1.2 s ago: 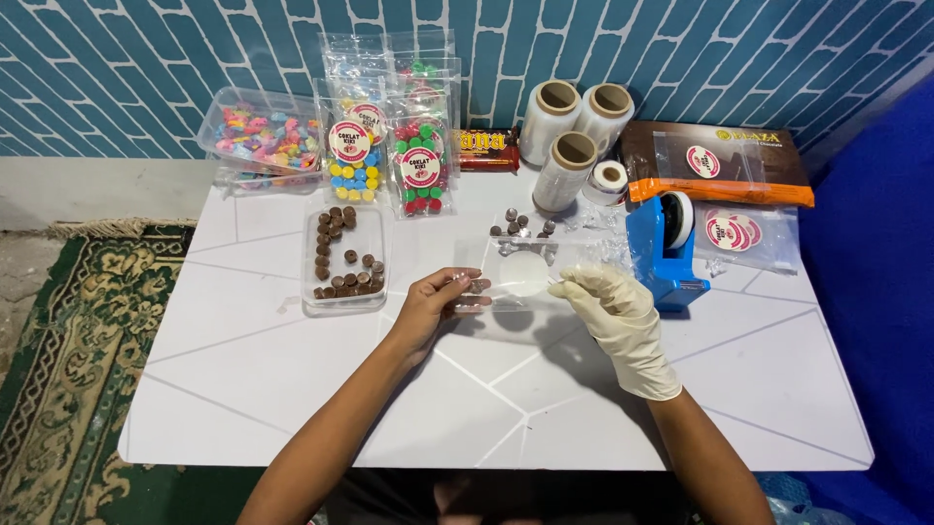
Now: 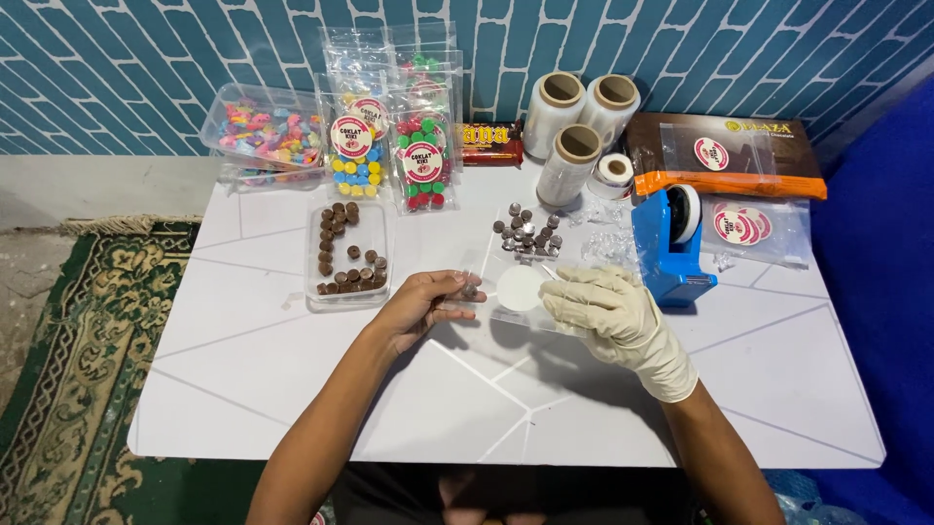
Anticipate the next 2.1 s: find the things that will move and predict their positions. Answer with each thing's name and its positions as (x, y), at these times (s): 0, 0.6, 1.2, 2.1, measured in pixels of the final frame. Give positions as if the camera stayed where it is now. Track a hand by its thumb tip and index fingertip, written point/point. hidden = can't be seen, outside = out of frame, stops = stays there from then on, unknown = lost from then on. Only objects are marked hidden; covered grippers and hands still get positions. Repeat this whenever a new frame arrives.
clear plastic pouch with round label: (520, 287) (525, 278) (492, 290) (516, 300)
left hand: (459, 277)/(475, 283) (439, 257)/(486, 270) (497, 329)/(498, 251) (472, 279)/(491, 280)
right hand: (563, 319)/(550, 303) (572, 313)/(554, 298) (545, 317)/(531, 304) (554, 327)/(540, 313)

